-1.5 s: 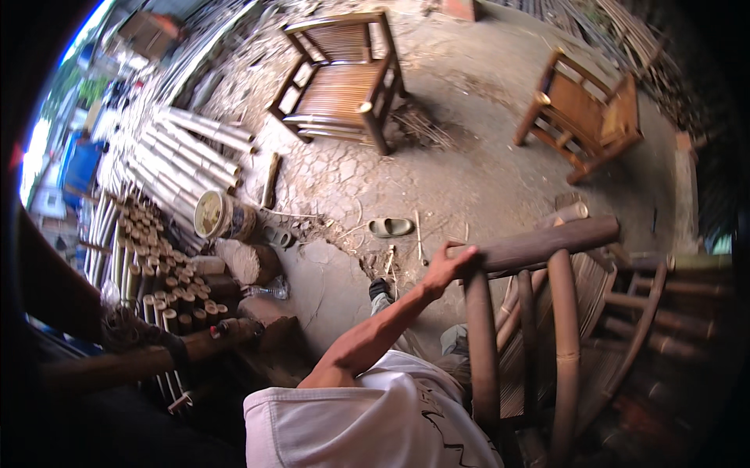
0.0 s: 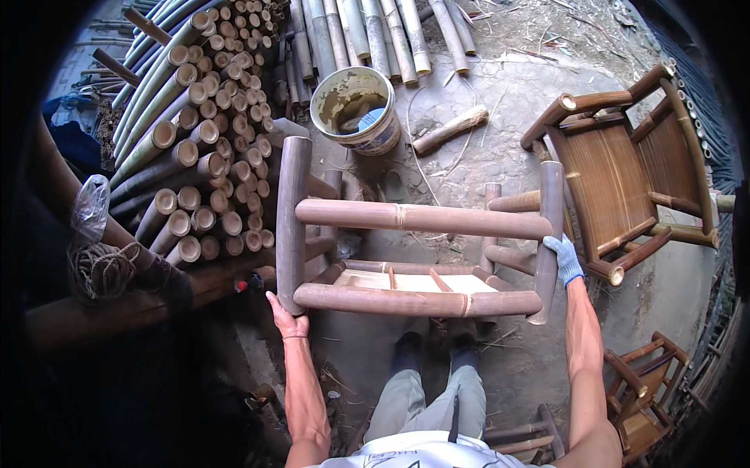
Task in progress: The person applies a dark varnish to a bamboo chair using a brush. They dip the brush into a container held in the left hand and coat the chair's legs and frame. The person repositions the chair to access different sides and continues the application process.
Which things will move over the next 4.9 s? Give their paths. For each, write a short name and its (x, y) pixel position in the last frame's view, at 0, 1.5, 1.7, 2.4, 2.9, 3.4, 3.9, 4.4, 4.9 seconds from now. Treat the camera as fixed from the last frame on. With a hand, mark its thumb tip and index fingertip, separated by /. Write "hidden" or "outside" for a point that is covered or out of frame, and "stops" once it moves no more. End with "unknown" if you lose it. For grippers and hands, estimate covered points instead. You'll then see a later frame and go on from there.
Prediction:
small unvarnished bamboo chair frame: (416, 252) (458, 225) (458, 225) (458, 225) (458, 225) (458, 225) hidden hidden hidden
long bamboo bench chair: (527, 442) (527, 442) (527, 442) outside outside outside outside outside outside
left hand: (265, 293)/(285, 282) (378, 242)/(365, 225) (432, 281)/(423, 258) (472, 393)/(470, 373) (491, 415)/(488, 404) (530, 421)/(524, 411) outside (567, 447)/(554, 444) (607, 408)/(595, 406)
right hand: (546, 239)/(544, 230) (377, 467)/(377, 466) (340, 441)/(335, 439) outside outside outside outside outside (490, 456)/(478, 451)

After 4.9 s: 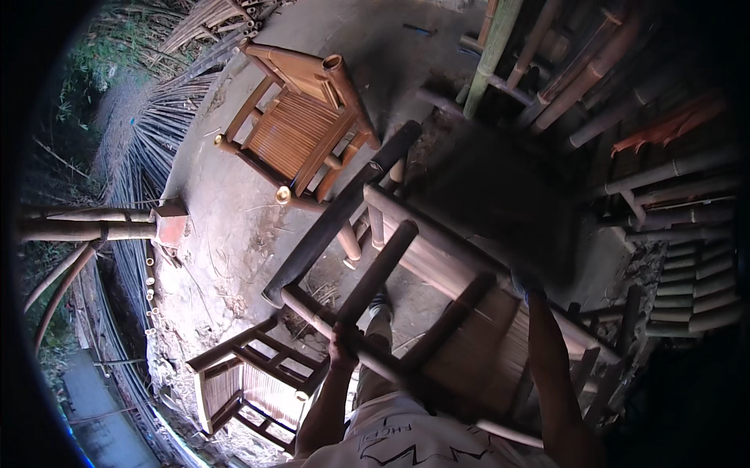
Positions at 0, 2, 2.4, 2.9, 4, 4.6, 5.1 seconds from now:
long bamboo bench chair: (451, 292) (410, 308) (439, 326) stops
varnished bamboo armchair: (295, 131) (295, 131) (295, 131) (295, 131) (286, 125) (276, 131) (266, 127)
left hand: (332, 334)/(348, 331) (326, 330)/(335, 339) (248, 269)/(254, 276) (189, 267)/(190, 274) (236, 72)/(263, 85) (243, 74)/(269, 78) (226, 77)/(248, 79)
right hand: (503, 269)/(512, 267) (472, 292)/(478, 293) (345, 318)/(359, 302) (308, 195)/(327, 180) (325, 62)/(337, 71) (291, 67)/(310, 80) (285, 67)/(299, 86)

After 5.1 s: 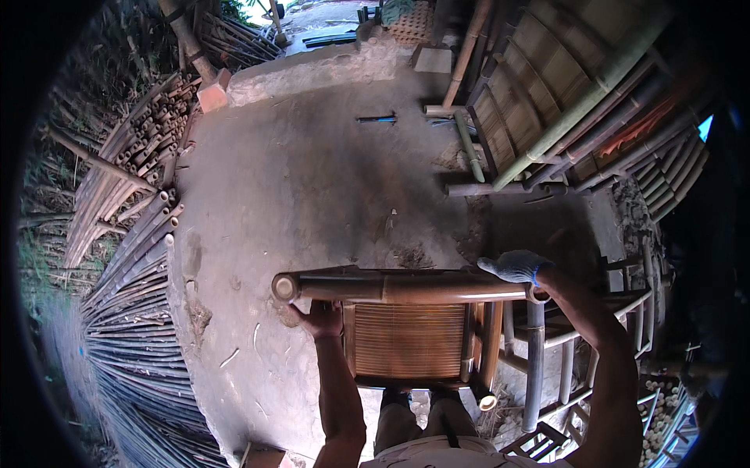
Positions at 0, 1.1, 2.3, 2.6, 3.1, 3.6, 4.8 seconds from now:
varnished bamboo armchair: (404, 328) (365, 213) (360, 113) (360, 107) (365, 119) stops
left hand: (285, 304)/(316, 284) (251, 169)/(279, 154) (271, 84)/(293, 78) (282, 73)/(305, 67) (308, 143)/(306, 161) (421, 127)/(408, 138) (624, 183)/(618, 184)
right hand: (483, 263)/(502, 275) (464, 154)/(470, 174) (403, 41)/(417, 55) (394, 34)/(410, 43) (388, 41)/(399, 37) (472, 312)/(469, 328) (577, 263)/(566, 269)

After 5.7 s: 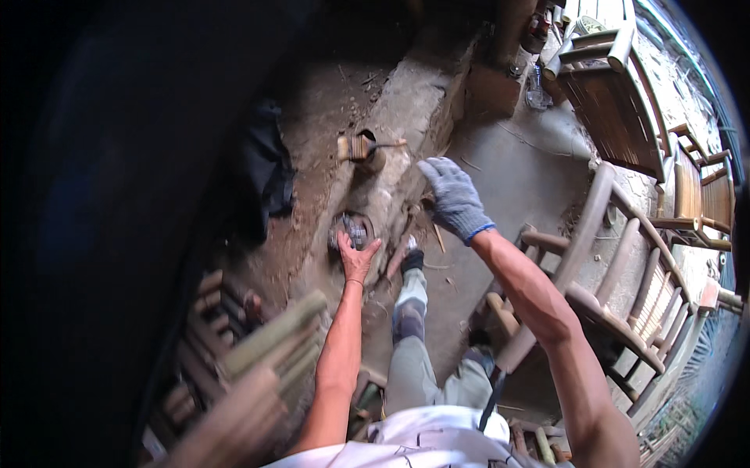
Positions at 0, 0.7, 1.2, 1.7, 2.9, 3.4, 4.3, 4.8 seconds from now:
brown varnish container: (367, 154) (364, 153) (389, 133) (632, 140) hidden hidden (611, 81) (600, 96)
wooden-handled paintbrush: (366, 146) (363, 121) (534, 321) (611, 422) (736, 222) hidden (606, 185) (509, 346)
left hand: (379, 242)/(339, 230) (375, 165)/(358, 157) (386, 157)/(366, 131) (578, 182)/(593, 107) (698, 158)/(717, 214) (687, 173)/(705, 213) (605, 78)/(614, 67) (596, 91)/(612, 76)
right hand: (428, 198)/(423, 170) (371, 145)/(373, 140) (521, 335)/(528, 325) (623, 438)/(621, 431) (729, 213)/(735, 214) unknown

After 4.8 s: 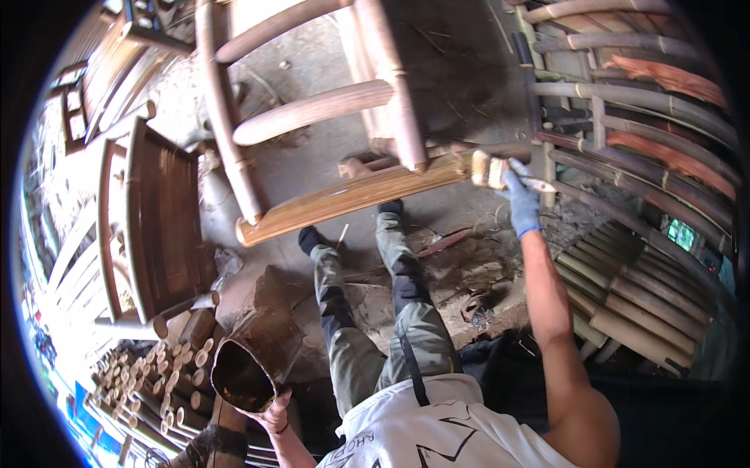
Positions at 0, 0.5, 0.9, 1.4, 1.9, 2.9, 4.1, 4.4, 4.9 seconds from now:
brown varnish container: (254, 360) (275, 340) (275, 339) (273, 355) (270, 390) (236, 365) (227, 268) (248, 264) (273, 247)
wooden-handled paintbrush: (506, 175) (447, 130) (544, 134) (452, 201) (290, 166) (230, 184) (378, 223) (484, 178) (508, 178)
left hand: (289, 393)/(225, 374) (288, 369)/(287, 378) (307, 370)/(270, 356) (297, 386)/(265, 378) (301, 409)/(248, 404) (257, 376)/(227, 371) (231, 283)/(209, 280) (248, 274)/(228, 270) (273, 267)/(254, 259)
right hand: (508, 170)/(509, 160) (443, 122)/(445, 131) (538, 133)/(543, 133) (451, 190)/(454, 194) (283, 158)/(286, 163) (226, 200)/(238, 190) (370, 240)/(370, 235) (490, 183)/(493, 171) (515, 184)/(517, 172)

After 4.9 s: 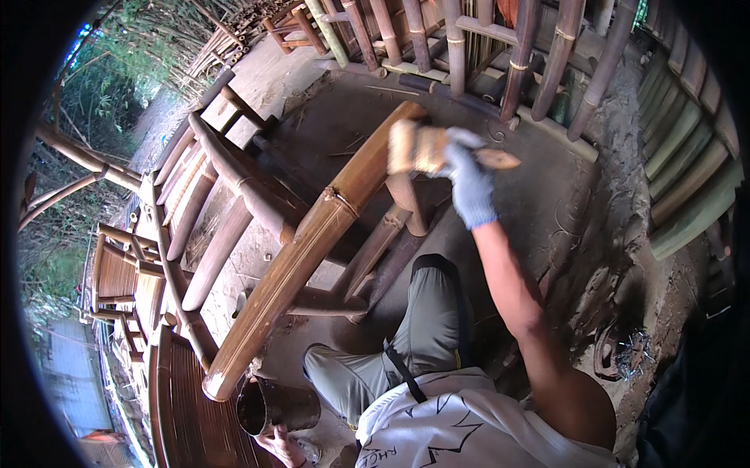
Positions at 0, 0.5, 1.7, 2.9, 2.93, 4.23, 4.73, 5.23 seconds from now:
brown varnish container: (277, 407) (287, 416) (293, 414) (330, 386) (331, 385) (288, 396) (296, 388) (300, 380)
wooden-handled paintbrush: (445, 152) (332, 306) (253, 417) (366, 346) (370, 339) (377, 290) (385, 287) (442, 209)
left hand: (272, 425)/(264, 423) (298, 434)/(276, 426) (317, 432)/(273, 404) (344, 412)/(313, 367) (343, 414)/(313, 367) (289, 421)/(254, 390) (295, 417)/(263, 391) (300, 401)/(271, 376)
right hand: (455, 146)/(449, 136) (323, 314)/(334, 317) (267, 427)/(252, 423) (385, 335)/(378, 328) (389, 333)/(379, 325) (373, 292)/(371, 286) (386, 290)/(381, 283) (434, 216)/(442, 214)

